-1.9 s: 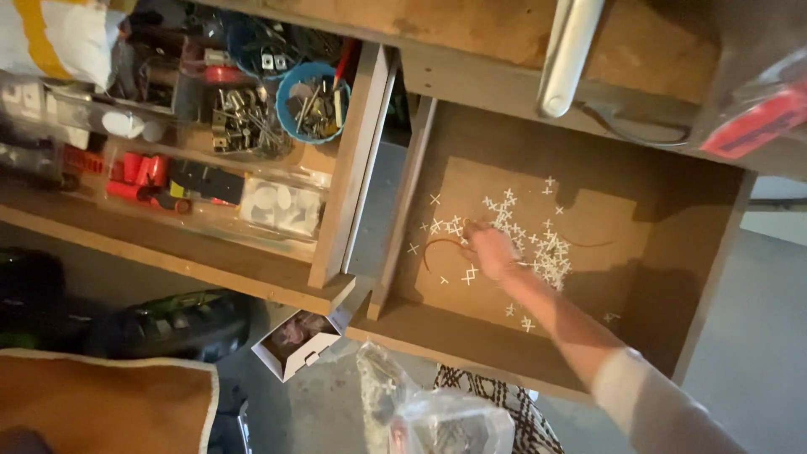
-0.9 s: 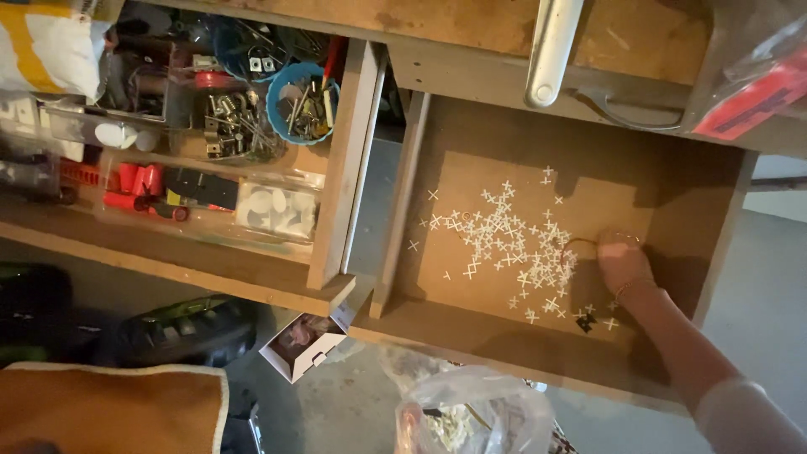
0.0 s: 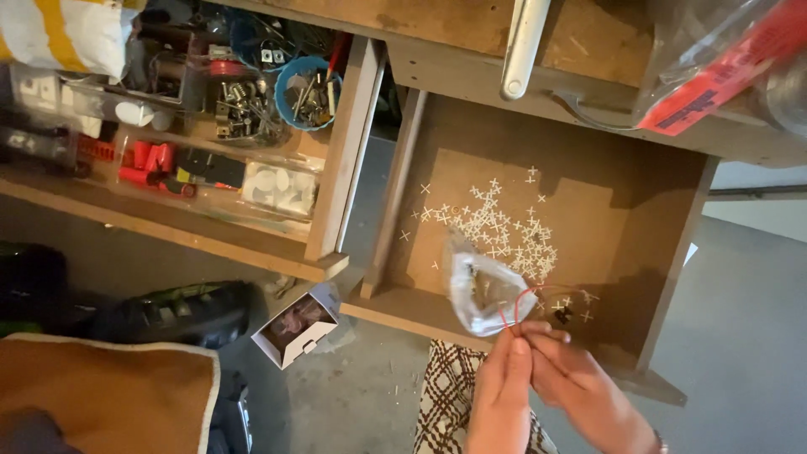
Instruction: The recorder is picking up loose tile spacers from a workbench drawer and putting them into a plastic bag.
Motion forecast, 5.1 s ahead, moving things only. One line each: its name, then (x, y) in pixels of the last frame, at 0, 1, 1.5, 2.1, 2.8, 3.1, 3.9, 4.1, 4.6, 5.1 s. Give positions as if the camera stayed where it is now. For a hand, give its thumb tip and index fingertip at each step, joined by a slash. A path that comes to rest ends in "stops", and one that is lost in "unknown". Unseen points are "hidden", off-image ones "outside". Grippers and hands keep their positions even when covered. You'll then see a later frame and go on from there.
clear plastic bag of tile spacers: (485, 288) (493, 312) (500, 297) (439, 265) (427, 256) (421, 252) (421, 252) (421, 252) (421, 252) (454, 247)
thin red wire pieces: (521, 306) (513, 381) hidden hidden (147, 199) (149, 200) (217, 142) (210, 139) (210, 139) hidden
left hand: (512, 334)/(513, 320) (497, 353)/(497, 319) (487, 371)/(478, 364) (314, 337)/(320, 315) (179, 228)/(176, 212) (184, 219)/(192, 237) (90, 180)/(102, 167) (134, 234)/(143, 220) (397, 322)/(407, 324) (469, 262)/(448, 257)
right hand: (533, 357)/(522, 357) (525, 390)/(502, 388) unknown

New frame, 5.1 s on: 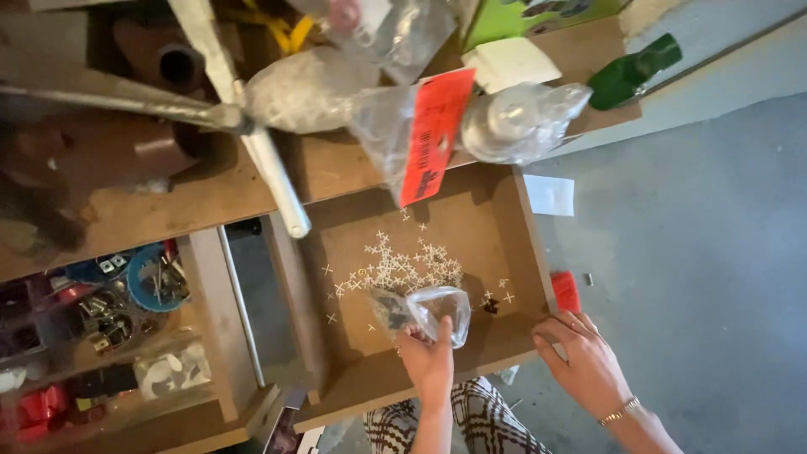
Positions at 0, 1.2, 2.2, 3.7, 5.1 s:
clear plastic bag of tile spacers: (425, 313) (389, 337) (402, 333) (419, 300) (395, 299)
left hand: (445, 318)/(423, 317) (347, 367)/(350, 355) (360, 361)/(364, 352) (381, 317)/(386, 316) (361, 320)/(361, 318)
right hand: (540, 340)/(541, 332) (496, 240)/(500, 251) (495, 248)/(491, 249) (490, 251)/(492, 243) (481, 232)/(483, 228)

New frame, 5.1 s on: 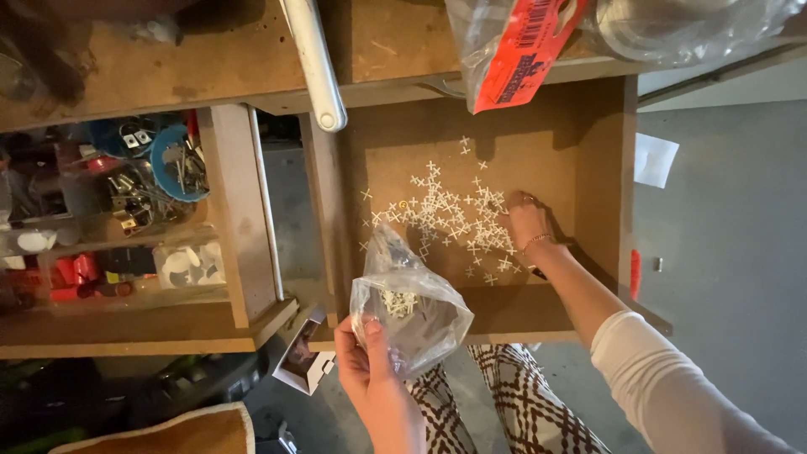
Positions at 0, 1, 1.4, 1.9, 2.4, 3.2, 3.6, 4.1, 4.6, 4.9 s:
left hand: (372, 324)/(373, 319) (375, 326)/(375, 323) (375, 329)/(376, 326) (372, 331)/(373, 326) (374, 327)/(376, 324) (369, 323)/(371, 318) (372, 325)/(377, 326) (384, 316)/(390, 313) (371, 318)/(376, 316) (369, 321)/(375, 317)
right hand: (516, 216)/(519, 212) (521, 233)/(526, 234) (515, 232)/(518, 230) (510, 228)/(516, 234) (540, 212)/(533, 225) (511, 238)/(514, 233) (548, 220)/(536, 227) (446, 338)/(421, 300) (517, 253)/(526, 248) (523, 258)/(525, 255)

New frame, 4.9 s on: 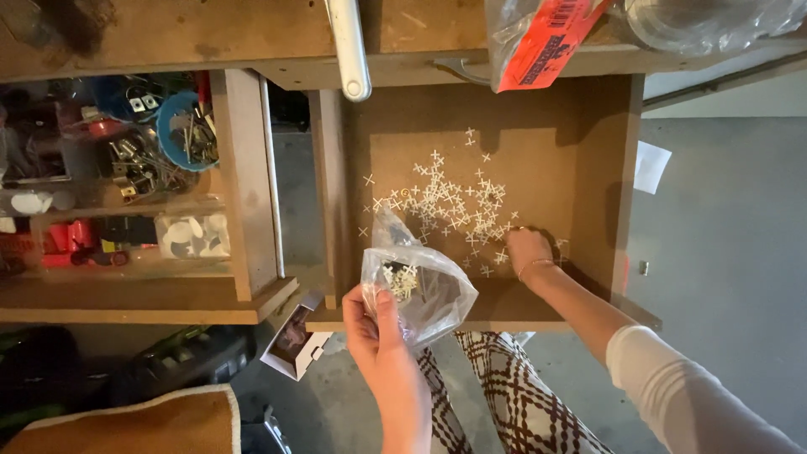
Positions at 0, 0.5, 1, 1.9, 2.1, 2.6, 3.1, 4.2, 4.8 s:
right hand: (521, 252)/(522, 250) (525, 229)/(520, 227) (525, 218)/(525, 220) (535, 224)/(532, 223) (533, 237)/(533, 231) (537, 228)/(531, 231) (522, 225)/(524, 218) (511, 231)/(515, 234) (522, 236)/(529, 239)

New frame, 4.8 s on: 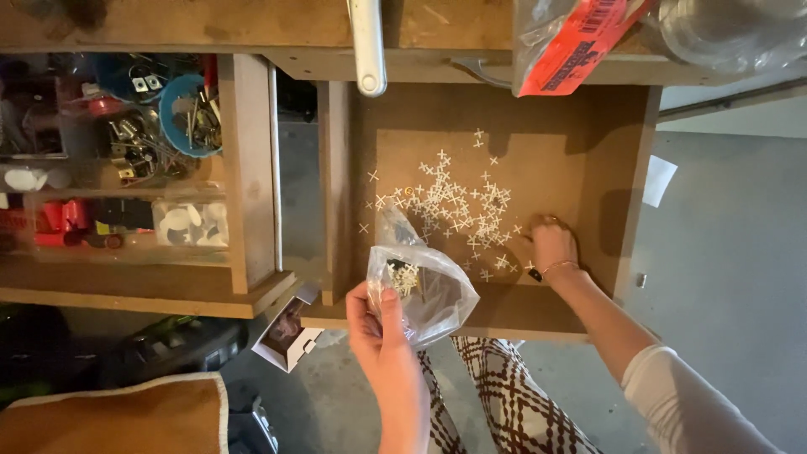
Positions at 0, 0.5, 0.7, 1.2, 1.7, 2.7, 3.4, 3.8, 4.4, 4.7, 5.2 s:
clear plastic bag of tile spacers: (417, 280) (422, 279) (422, 283) (414, 272) (403, 251) (402, 269) (393, 276) (396, 269) (398, 261) (401, 263) (406, 260)
pair of white tile spacers: (478, 137) (478, 137) (478, 137) (478, 137) (478, 137) (498, 148) (457, 209) (414, 273) hidden hidden hidden
left hand: (388, 291)/(390, 291) (392, 291)/(394, 288) (393, 293)/(393, 291) (389, 280)/(389, 278) (392, 260)/(393, 252) (379, 288)/(377, 279) (381, 288)/(381, 282) (388, 281)/(389, 275) (380, 277)/(383, 276) (381, 277)/(382, 274) (389, 273)/(389, 270)
right hand: (532, 236)/(539, 240) (532, 229)/(531, 233) (543, 214)/(531, 217) (487, 166)/(504, 160) (466, 238)/(454, 235) (504, 156)/(509, 154) (492, 150)/(504, 150) (437, 272)/(443, 252) (501, 194)/(516, 198) (514, 194)/(523, 199) (505, 201)/(517, 205)

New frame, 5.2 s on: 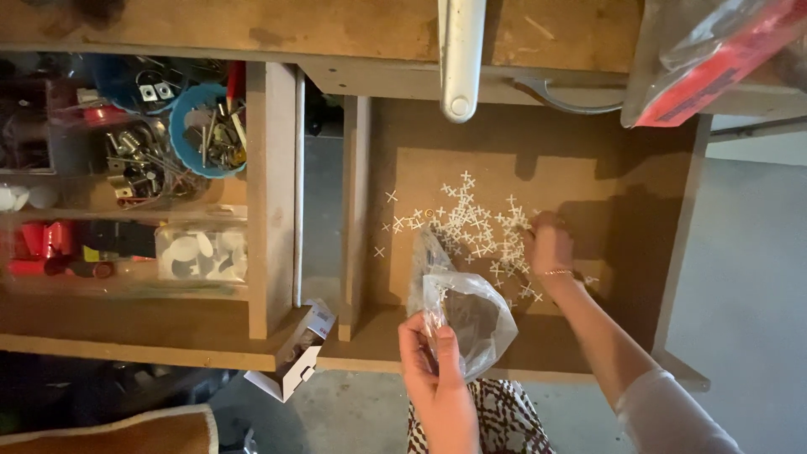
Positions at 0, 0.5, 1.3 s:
right hand: (526, 230)/(538, 234) (550, 237)/(554, 231) (541, 232)/(543, 223)

